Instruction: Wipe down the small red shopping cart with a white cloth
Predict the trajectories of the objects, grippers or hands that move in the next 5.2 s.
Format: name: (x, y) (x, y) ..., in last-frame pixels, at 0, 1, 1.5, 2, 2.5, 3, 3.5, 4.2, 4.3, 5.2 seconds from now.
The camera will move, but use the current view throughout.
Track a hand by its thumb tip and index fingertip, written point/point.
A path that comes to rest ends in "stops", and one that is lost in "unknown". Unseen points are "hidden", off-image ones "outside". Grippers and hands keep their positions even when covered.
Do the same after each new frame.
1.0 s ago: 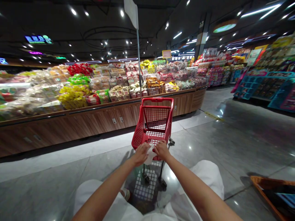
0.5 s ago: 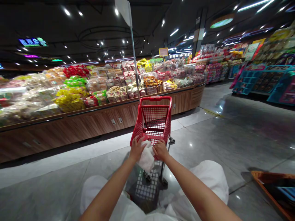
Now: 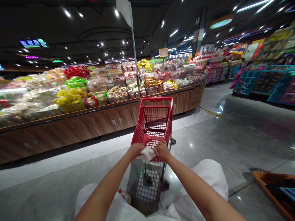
small red shopping cart: (154, 130) (158, 129) (155, 128) (144, 129) (136, 136) (131, 138) (129, 143) stops
white cloth: (147, 154) (155, 156) (161, 154) (149, 157) (136, 160) (142, 152) (139, 156) (121, 151) (123, 151) (133, 151)
left hand: (143, 154)/(145, 149) (157, 153)/(154, 150) (159, 150)/(160, 149) unknown
right hand: (154, 148)/(156, 152) (167, 145)/(168, 150) (174, 138)/(172, 141) (155, 142)/(155, 143) (155, 151)/(154, 155) (149, 152)/(150, 152) (155, 150)/(157, 150) (155, 150)/(156, 148) (154, 151)/(155, 148) (154, 150)/(154, 146)

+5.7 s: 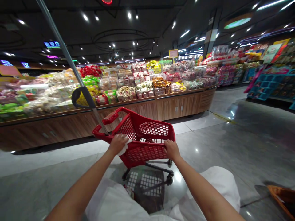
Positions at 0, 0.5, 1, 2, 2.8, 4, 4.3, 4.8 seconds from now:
small red shopping cart: (138, 139) (137, 137) (140, 137) (149, 133) (161, 128) (163, 128) (162, 127) (162, 125)
white cloth: (124, 146) (141, 150) (117, 138) (130, 133) (148, 129) (140, 130) (139, 132) (159, 141)
left hand: (127, 141)/(129, 141) (145, 142)/(147, 140) (112, 143)/(119, 141) (132, 134)/(136, 131) (151, 123)/(151, 121) (145, 120)/(143, 122) (143, 122)/(140, 127) (160, 133)/(162, 131)
right hand: (165, 147)/(165, 145) (152, 148)/(148, 139) (160, 140)/(157, 133) (148, 130)/(150, 133) (162, 128)/(162, 122) (163, 127)/(162, 122) (171, 125)/(168, 120) (167, 130)/(162, 124)

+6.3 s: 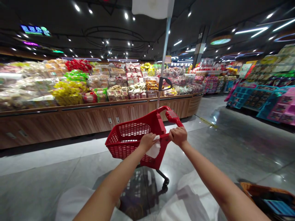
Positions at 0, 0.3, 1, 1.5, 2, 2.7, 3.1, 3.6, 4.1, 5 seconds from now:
small red shopping cart: (142, 139) (143, 139) (148, 136) (150, 135) (153, 134) (155, 135) (151, 134) (143, 132) (136, 133) (135, 134)
white cloth: (154, 148) (127, 154) (129, 167) (135, 163) (134, 156) (136, 159) (139, 157) (141, 156) (134, 159) (131, 161)
left hand: (157, 140)/(154, 139) (130, 147)/(131, 145) (131, 159)/(135, 152) (139, 159)/(142, 153) (140, 156)/(140, 153) (140, 159)/(139, 155) (142, 154)/(140, 152) (144, 154)/(142, 150) (137, 155)/(135, 152) (135, 157)/(135, 154)
right hand: (170, 131)/(172, 135) (172, 127)/(173, 130) (157, 145)/(153, 137) (149, 158)/(142, 153) (144, 164)/(144, 158) (151, 167)/(148, 162) (151, 159)/(150, 154) (134, 135)/(136, 139) (141, 146)/(139, 143) (149, 157)/(147, 149)

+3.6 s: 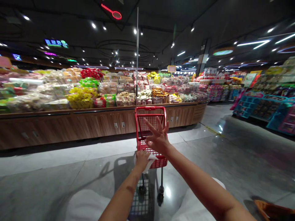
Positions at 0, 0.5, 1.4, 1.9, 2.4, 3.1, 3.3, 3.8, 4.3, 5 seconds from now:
small red shopping cart: (151, 137) (145, 138) (143, 138) (143, 138) (142, 134) (142, 130) (143, 128) (143, 128) (141, 128) (138, 130)
white cloth: (148, 161) (142, 164) (140, 166) (148, 164) (147, 155) (138, 142) (142, 144) (138, 129) (137, 135) (155, 147)
left hand: (152, 159)/(150, 155) (145, 160)/(143, 157) (144, 162)/(143, 159) (152, 159)/(149, 158) (160, 153)/(158, 151) (139, 143)/(139, 140) (143, 143)/(143, 139) (136, 129)/(140, 127) (147, 139)/(149, 135) (156, 154)/(155, 145)
right hand: (146, 139)/(148, 143) (151, 151)/(149, 148) (157, 163)/(155, 154) (162, 158)/(158, 152) (162, 155)/(158, 148) (158, 149)/(156, 143) (147, 152)/(147, 147) (157, 150)/(156, 148) (157, 149)/(156, 147) (154, 151)/(154, 147)

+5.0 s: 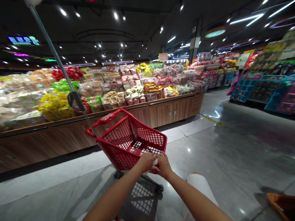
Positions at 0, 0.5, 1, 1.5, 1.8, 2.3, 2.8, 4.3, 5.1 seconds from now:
small red shopping cart: (130, 142) (131, 149) (132, 154) (140, 163) (136, 163) (137, 165) (137, 164) (148, 161) (156, 155)
white cloth: (154, 161) (111, 156) (150, 161) (123, 176) (143, 176) (133, 180) (134, 176) (119, 162) (139, 155)
left hand: (156, 172)/(154, 159) (119, 154)/(118, 150) (153, 166)/(150, 159) (131, 170)/(128, 165) (151, 171)/(143, 167) (139, 173)/(136, 168) (140, 171)/(134, 168) (118, 164)/(124, 154) (139, 147)/(144, 141)
right hand: (153, 167)/(153, 161) (165, 168)/(163, 166) (154, 163)/(156, 164) (166, 168)/(169, 170) (162, 170)/(165, 171) (162, 171)/(165, 172) (161, 170)/(164, 172) (127, 164)/(124, 159) (173, 151)/(171, 145)

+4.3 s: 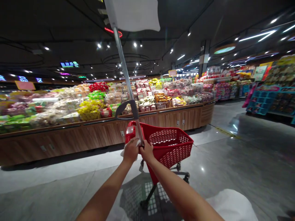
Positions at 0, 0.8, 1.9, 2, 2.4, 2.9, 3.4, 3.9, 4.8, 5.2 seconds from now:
small red shopping cart: (157, 147) (163, 143) (160, 142) (160, 142) (156, 144) stops
white cloth: (137, 144) (151, 141) (141, 143) (143, 143) (137, 148) (147, 140) (136, 143) (138, 145) (138, 148) (133, 148)
left hand: (136, 145)/(140, 140) (151, 135)/(155, 132) (146, 132)/(145, 133) (146, 133)/(145, 134) (145, 135)/(144, 136) (155, 136)/(155, 136) (139, 135)/(138, 136) (142, 136)/(142, 136) (142, 134)/(141, 138) (138, 137)/(137, 140)
right hand: (142, 147)/(140, 144) (176, 141)/(175, 138) (163, 141)/(166, 145) (163, 141)/(167, 145) (162, 141)/(165, 145) (162, 140)/(165, 143) (163, 139)/(166, 142) (165, 138)/(168, 141) (165, 138)/(167, 142) (168, 138)/(170, 141)

